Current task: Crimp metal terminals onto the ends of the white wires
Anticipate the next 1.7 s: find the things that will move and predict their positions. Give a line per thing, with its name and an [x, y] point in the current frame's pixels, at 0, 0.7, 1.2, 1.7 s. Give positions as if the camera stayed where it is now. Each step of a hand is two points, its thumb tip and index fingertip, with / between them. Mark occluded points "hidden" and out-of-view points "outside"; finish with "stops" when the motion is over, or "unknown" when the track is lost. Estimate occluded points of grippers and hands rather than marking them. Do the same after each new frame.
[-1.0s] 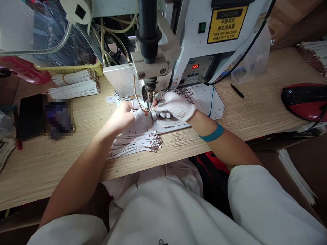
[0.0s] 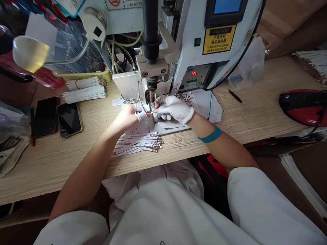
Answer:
left hand: [149, 116]/[148, 118] [149, 115]/[148, 117] [149, 115]/[148, 117] [156, 161]/[150, 135]
right hand: [155, 111]/[157, 107] [156, 111]/[157, 107] [156, 111]/[158, 107] [168, 104]/[167, 102]

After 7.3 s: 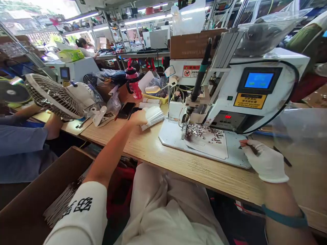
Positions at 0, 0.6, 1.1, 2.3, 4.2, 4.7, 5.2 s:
bundle of plain white wires: hidden hidden [147, 114] [144, 142] [166, 129] stops
silvery plastic bag of terminals: [156, 83] [156, 83] [156, 83] [156, 83] [156, 83] [162, 107] [173, 145]
left hand: [147, 124]/[146, 116] [141, 108]/[149, 100] [144, 116]/[145, 114] [138, 139]/[143, 139] [159, 109]/[156, 109] unknown
right hand: [244, 146]/[242, 141] [254, 146]/[254, 142] [246, 142]/[243, 138] [159, 135]/[158, 135] [200, 129]/[199, 127] [218, 136]/[215, 134] [179, 171]/[188, 143]

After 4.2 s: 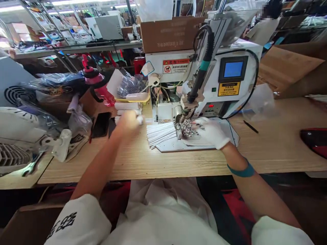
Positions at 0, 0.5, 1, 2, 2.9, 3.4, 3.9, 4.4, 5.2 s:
silvery plastic bag of terminals: [130, 84] [149, 113] [176, 152] [210, 122] [225, 130] [234, 112] [233, 103] [218, 114] [151, 92]
right hand: [194, 126]/[191, 124] [216, 131]/[211, 129] [202, 189]/[198, 151] [220, 100]/[226, 102] [268, 127]/[263, 123] [292, 145]/[286, 137] [317, 153]/[313, 143] [274, 165]/[276, 147] [242, 148]/[242, 144]

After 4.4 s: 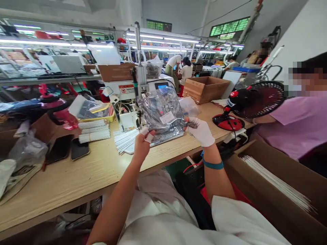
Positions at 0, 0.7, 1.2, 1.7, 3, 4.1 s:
silvery plastic bag of terminals: [161, 114] [115, 108] [91, 106] stops
right hand: [183, 128]/[183, 120] [176, 129]/[176, 127] [162, 123]/[160, 124] [161, 130]/[160, 130] [150, 125]/[148, 126] [143, 129]/[143, 128]

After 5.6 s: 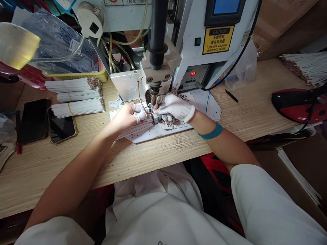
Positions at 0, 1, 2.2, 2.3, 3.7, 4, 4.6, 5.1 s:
white wire: [142, 116] [143, 114] [138, 153] stops
white wire: hidden hidden hidden [138, 116] [141, 113] [141, 113] [141, 114] [143, 148]
left hand: [148, 117]/[140, 122] [147, 116]/[146, 119] [138, 121]/[142, 122] [136, 119]/[141, 120] [147, 115]/[146, 118] [148, 115]/[147, 118] [147, 116]/[146, 118] [147, 153]/[148, 148]
right hand: [154, 112]/[156, 108] [156, 112]/[158, 107] [162, 105]/[161, 107] [164, 102]/[161, 104] [156, 112]/[157, 108] [156, 112]/[157, 108] [159, 109]/[161, 106] [167, 104]/[163, 103]

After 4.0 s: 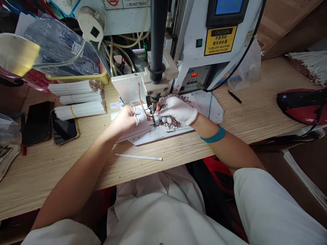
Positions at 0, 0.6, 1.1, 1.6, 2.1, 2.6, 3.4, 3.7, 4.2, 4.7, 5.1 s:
white wire: [142, 116] [142, 116] [144, 150] [136, 154] stops
white wire: hidden hidden hidden hidden [141, 119] [142, 115] [142, 115] [142, 115] [143, 119] [139, 148] [139, 148]
left hand: [149, 118]/[147, 120] [148, 118]/[147, 120] [147, 156]/[149, 150] [139, 130]/[142, 126] [142, 123]/[141, 121] [147, 121]/[146, 120] [146, 119]/[145, 121] [146, 120]/[146, 120] [146, 125]/[144, 125] [137, 125]/[141, 125] [144, 122]/[141, 123]
right hand: [157, 115]/[158, 110] [160, 112]/[161, 108] [168, 107]/[164, 105] [163, 114]/[159, 115] [163, 109]/[164, 109] [158, 114]/[157, 110] [156, 114]/[157, 110] [156, 115]/[158, 109] [160, 109]/[161, 106] [164, 109]/[164, 106] [161, 110]/[162, 107]

